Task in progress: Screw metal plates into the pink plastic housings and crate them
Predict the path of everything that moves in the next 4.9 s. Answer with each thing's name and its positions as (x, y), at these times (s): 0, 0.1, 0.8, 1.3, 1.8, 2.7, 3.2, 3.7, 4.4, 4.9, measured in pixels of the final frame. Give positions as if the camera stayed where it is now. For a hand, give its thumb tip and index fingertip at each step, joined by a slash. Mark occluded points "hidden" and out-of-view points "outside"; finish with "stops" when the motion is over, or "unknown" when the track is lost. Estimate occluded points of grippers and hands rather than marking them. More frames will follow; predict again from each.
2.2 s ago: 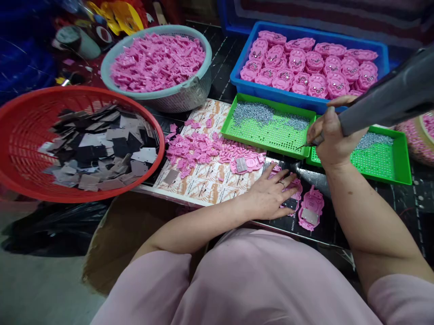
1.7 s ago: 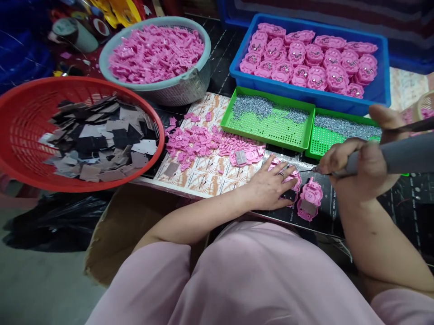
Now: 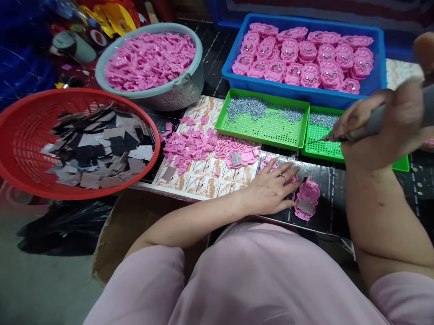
gray electric screwdriver: (383, 117) (388, 150) (417, 178) (402, 97) (397, 75) (419, 165) hidden hidden hidden hidden
pink plastic housing: (268, 166) (268, 166) (268, 166) (268, 166) (268, 166) (268, 166) (268, 166) (268, 166) (253, 176) (121, 265)
pink plastic housing: (288, 181) hidden hidden hidden hidden hidden hidden (285, 189) (267, 189) (144, 252)
pink plastic housing: (307, 199) (307, 199) (309, 199) (307, 196) (306, 192) (307, 193) (308, 196) (304, 199) (288, 202) (164, 249)
left hand: (297, 205)/(301, 184) (300, 208)/(306, 188) (309, 219)/(315, 189) (310, 216)/(312, 183) (310, 214)/(310, 183) (309, 212)/(309, 181) (310, 215)/(315, 181) (248, 185)/(249, 166) (270, 206)/(275, 187) (159, 252)/(157, 236)
right hand: (397, 83)/(406, 51) (414, 113)/(427, 80) (360, 171)/(367, 162) (353, 88)/(367, 74) (322, 99)/(326, 95) (368, 158)/(370, 152) unknown

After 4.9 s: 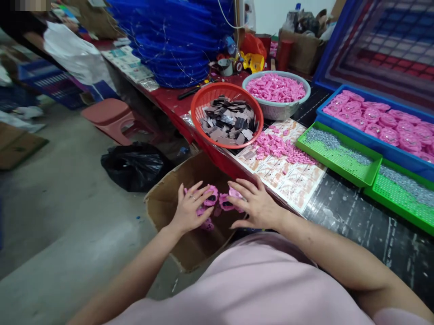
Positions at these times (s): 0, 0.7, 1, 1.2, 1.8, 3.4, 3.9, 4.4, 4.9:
left hand: (211, 205)/(216, 192) (274, 165)/(280, 152) (276, 156)/(276, 149) (271, 156)/(275, 153) (278, 167)/(284, 167) (278, 167)/(283, 164) (306, 181)/(310, 179) (331, 207)/(333, 199) (327, 203)/(334, 195)
right hand: (233, 224)/(229, 196) (283, 164)/(286, 158) (314, 149)/(314, 151) (411, 130)/(411, 134) (402, 141)/(409, 144) unknown

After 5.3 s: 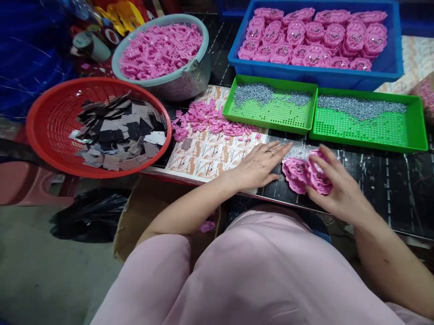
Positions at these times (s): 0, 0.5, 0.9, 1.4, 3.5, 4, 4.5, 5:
pink plastic housing: (294, 174) (292, 176) (267, 157) (280, 169) (269, 172) stops
pink plastic housing: (319, 173) (341, 183) (307, 168) (326, 182) hidden hidden hidden hidden
gray metal plate: (186, 144) (186, 144) (186, 144) (186, 144) (186, 144) (191, 146) (199, 149) (208, 152)
left hand: (279, 177)/(294, 146) (284, 179)/(297, 160) (277, 169)/(264, 146) (288, 164)/(278, 151) (272, 185)/(275, 159) (192, 157)/(195, 146) (213, 166)/(209, 159) (215, 162)/(209, 153)
right hand: (310, 186)/(312, 156) (336, 195)/(329, 168) (315, 181)/(295, 159) (315, 194)/(321, 165) unknown

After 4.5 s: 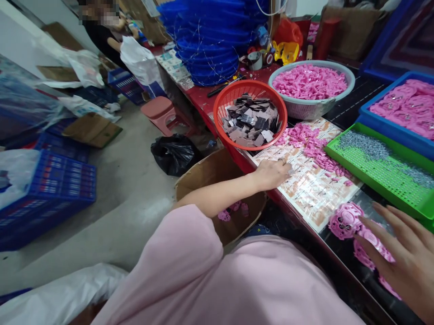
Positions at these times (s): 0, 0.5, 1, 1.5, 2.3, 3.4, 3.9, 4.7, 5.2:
gray metal plate: (282, 157) (287, 163) (292, 169) (301, 184) (348, 219) (376, 245) (378, 248) hidden hidden
dark metal plates: hidden hidden hidden hidden hidden (364, 217) (370, 237) outside (430, 291)
left hand: (289, 177)/(286, 169) (291, 175)/(289, 165) (285, 169)/(291, 167) (261, 127)/(267, 123) unknown
right hand: (365, 240)/(365, 215) (305, 184)/(303, 174) (292, 176)/(294, 172) (309, 184)/(303, 181) (361, 226)/(356, 223) (388, 254)/(389, 243) (387, 261)/(400, 242) outside outside

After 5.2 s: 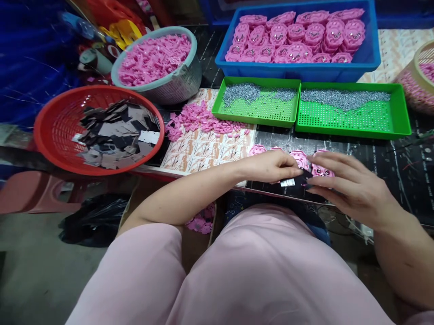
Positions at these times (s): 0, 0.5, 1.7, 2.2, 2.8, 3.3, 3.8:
pink plastic housing: (323, 168) (323, 168) (322, 167) (323, 156) (325, 156) (325, 154) (326, 153)
left hand: (304, 174)/(289, 181) (278, 164)/(289, 154) (324, 181)/(320, 170) (326, 167)/(322, 161) (325, 167)/(323, 162) (326, 163)/(324, 159) (326, 162)/(323, 160)
right hand: (315, 189)/(309, 182) (309, 180)/(308, 169) unknown

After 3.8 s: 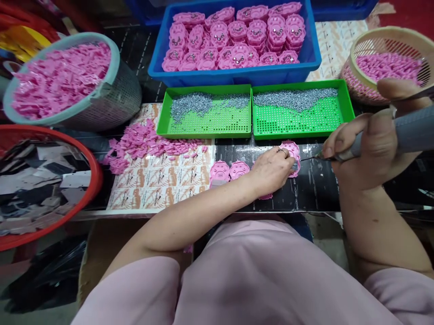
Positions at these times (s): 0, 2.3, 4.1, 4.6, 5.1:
gray electric screwdriver: (397, 135) (383, 133) (385, 155) (380, 153) (397, 55)
left hand: (292, 169)/(290, 165) (296, 154)/(290, 153) (291, 170)/(289, 166) (290, 170)/(291, 165) (291, 168)/(287, 163)
right hand: (375, 119)/(385, 90) outside/(422, 54) (345, 148)/(366, 121) (316, 155)/(328, 133) (343, 45)/(358, 35)

